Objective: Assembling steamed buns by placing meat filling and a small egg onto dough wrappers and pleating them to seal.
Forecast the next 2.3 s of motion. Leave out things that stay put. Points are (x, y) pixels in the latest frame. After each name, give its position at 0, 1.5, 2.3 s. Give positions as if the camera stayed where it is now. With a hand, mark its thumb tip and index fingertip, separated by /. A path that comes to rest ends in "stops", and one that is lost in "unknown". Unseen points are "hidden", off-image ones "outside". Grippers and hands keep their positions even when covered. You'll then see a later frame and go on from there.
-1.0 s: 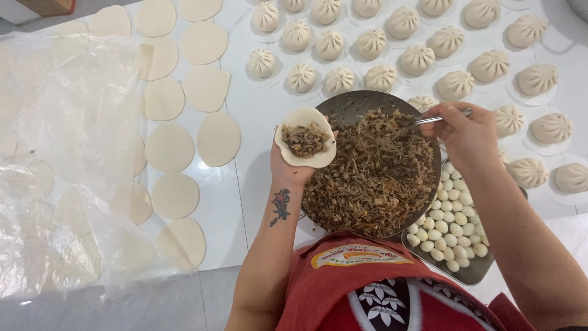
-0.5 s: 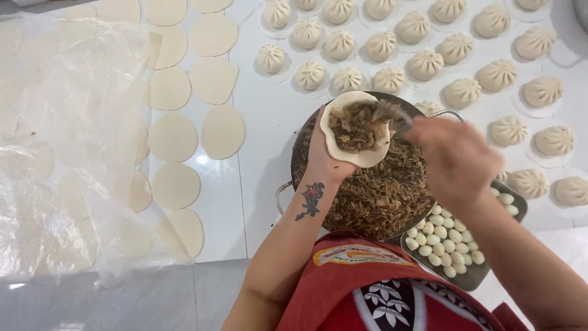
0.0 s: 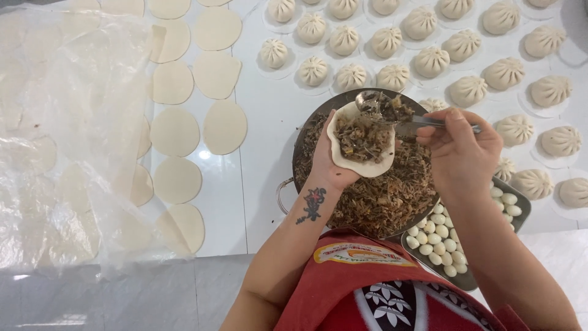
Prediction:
metal spoon: (411, 118) (421, 155) (405, 139)
left hand: (348, 107)/(372, 105) (351, 117)/(376, 117) (349, 120)/(365, 113)
right hand: (451, 112)/(443, 116) (437, 153)/(435, 153) (443, 171)/(437, 167)

